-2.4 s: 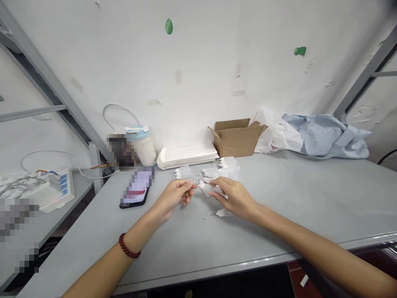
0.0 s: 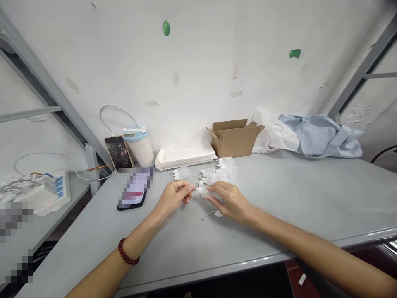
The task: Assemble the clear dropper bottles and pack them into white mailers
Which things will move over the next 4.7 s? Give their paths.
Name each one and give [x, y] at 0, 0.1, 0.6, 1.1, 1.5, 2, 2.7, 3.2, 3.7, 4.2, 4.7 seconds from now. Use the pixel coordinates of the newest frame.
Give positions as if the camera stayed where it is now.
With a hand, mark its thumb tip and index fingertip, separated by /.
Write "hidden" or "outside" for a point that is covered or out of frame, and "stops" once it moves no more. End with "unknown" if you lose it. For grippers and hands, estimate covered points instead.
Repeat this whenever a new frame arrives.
clear dropper bottle: [205, 191] [205, 191] [203, 191] [180, 170] [180, 168] stops
clear dropper bottle: hidden hidden hidden [204, 186] [204, 186] [204, 186] [205, 187] [209, 181] [210, 181] [210, 182] [209, 186]
left hand: [196, 185]/[194, 194] [197, 186]/[193, 196] [196, 188]/[194, 199] [171, 169]/[172, 176] [171, 173]/[173, 170] [177, 175]/[177, 168] [187, 184]/[189, 182] [194, 184]/[197, 186] [198, 190]/[200, 196] [198, 191]/[200, 197] [197, 194]/[199, 201]
right hand: [208, 197]/[207, 192] [208, 197]/[207, 194] [207, 196]/[205, 191] [203, 202]/[202, 193] [202, 206]/[202, 198] [203, 203]/[206, 197] [207, 196]/[203, 192] [212, 183]/[211, 179] [213, 180]/[212, 179] [213, 180]/[211, 180] [211, 183]/[211, 184]

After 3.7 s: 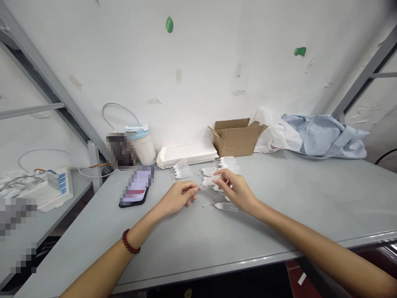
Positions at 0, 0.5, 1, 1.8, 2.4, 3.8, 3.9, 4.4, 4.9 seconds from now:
clear dropper bottle: [212, 180] [212, 181] [210, 185] [212, 187] [212, 183] [213, 181] [213, 181] [212, 183] [185, 171]
left hand: [200, 189]/[201, 195] [200, 189]/[201, 196] [199, 192]/[200, 200] [201, 194]/[203, 203] [203, 192]/[204, 197] [202, 190]/[202, 198] [201, 191]/[203, 196] [202, 192]/[202, 199] [178, 172]/[177, 178]
right hand: [215, 179]/[214, 178] [215, 179]/[213, 179] [213, 182]/[212, 183] [214, 184]/[212, 185] [216, 178]/[215, 182] [217, 173]/[218, 181] [218, 172]/[219, 181] [215, 176]/[216, 184] [216, 204]/[222, 201]

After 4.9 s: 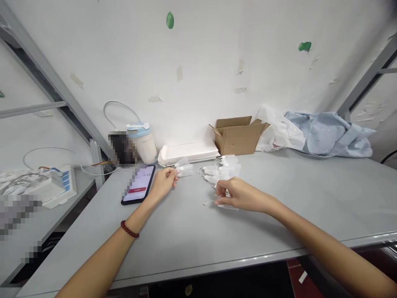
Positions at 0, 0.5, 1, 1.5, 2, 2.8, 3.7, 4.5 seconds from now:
clear dropper bottle: [228, 205] [226, 204] [225, 202] [221, 189] [220, 191] [217, 193] [218, 194] [216, 197]
left hand: [179, 171]/[178, 177] [174, 167]/[175, 170] [173, 171]/[173, 165] [197, 179]/[200, 188] [202, 184]/[202, 189] [205, 188]/[206, 196] [205, 190]/[206, 199] [206, 193]/[206, 202]
right hand: [217, 202]/[222, 199] [225, 213]/[223, 202] [224, 209]/[222, 202] [219, 192]/[218, 190] [217, 195]/[217, 195] [216, 197]/[215, 198] [216, 197]/[214, 199] [215, 200]/[214, 202]

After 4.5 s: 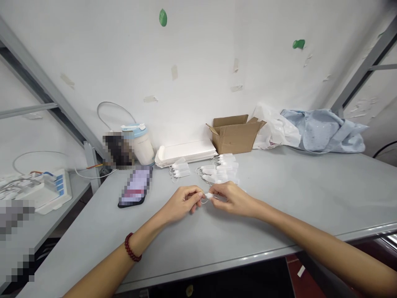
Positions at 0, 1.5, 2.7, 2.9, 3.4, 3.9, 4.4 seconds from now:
clear dropper bottle: [215, 196] [215, 199] [180, 165] stops
left hand: [204, 193]/[204, 202] [205, 196]/[202, 203] [172, 170]/[172, 172] [174, 170]/[175, 170] [193, 182]/[194, 181] [194, 180]/[196, 181] [197, 182]/[197, 186]
right hand: [213, 199]/[212, 202] [212, 202]/[211, 204] [211, 191]/[209, 186] [213, 186]/[209, 185] [214, 178]/[210, 174] [217, 173]/[214, 171] [216, 175]/[214, 172]

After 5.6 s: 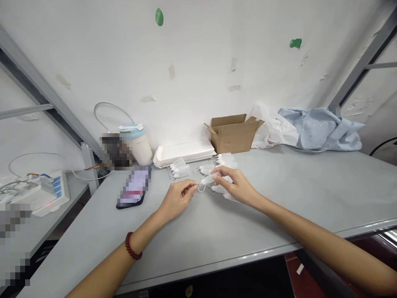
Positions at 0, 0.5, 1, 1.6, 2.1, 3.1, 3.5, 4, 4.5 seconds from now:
clear dropper bottle: [210, 179] [210, 183] [209, 185] [208, 182] [208, 184] [185, 177] stops
left hand: [197, 187]/[199, 192] [198, 192]/[202, 198] [198, 194]/[201, 200] [196, 184]/[199, 193] [199, 190]/[199, 200] [177, 180]/[175, 187] [177, 178]/[170, 189] [188, 179]/[185, 187] [196, 184]/[198, 188]
right hand: [214, 175]/[211, 177] [213, 180]/[213, 189] [214, 182]/[214, 191] [212, 180]/[207, 180] [211, 182]/[207, 182] [207, 189]/[205, 177] [209, 184]/[206, 178] [215, 171]/[212, 168] [215, 172]/[212, 170]

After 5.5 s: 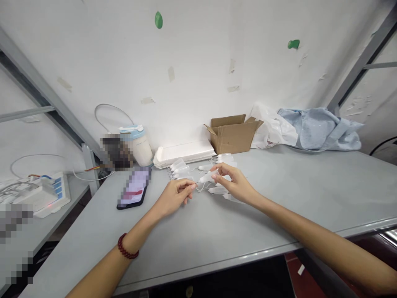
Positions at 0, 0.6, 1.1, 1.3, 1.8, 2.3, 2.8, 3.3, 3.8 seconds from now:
clear dropper bottle: [208, 177] [207, 184] [207, 186] [207, 186] [206, 181] [206, 183] [205, 185] [205, 182] [206, 185]
left hand: [196, 186]/[199, 189] [196, 191]/[197, 200] [197, 193]/[197, 200] [197, 191]/[197, 198] [199, 189]/[198, 189] [195, 186]/[194, 191] [196, 187]/[194, 194] [197, 186]/[194, 184] [196, 189]/[193, 193]
right hand: [213, 174]/[210, 173] [211, 182]/[209, 183] [210, 185]/[210, 188] [211, 186]/[209, 187] [211, 182]/[209, 183] [210, 184]/[209, 183] [210, 186]/[209, 184] [212, 180]/[210, 177] [211, 185]/[211, 184]

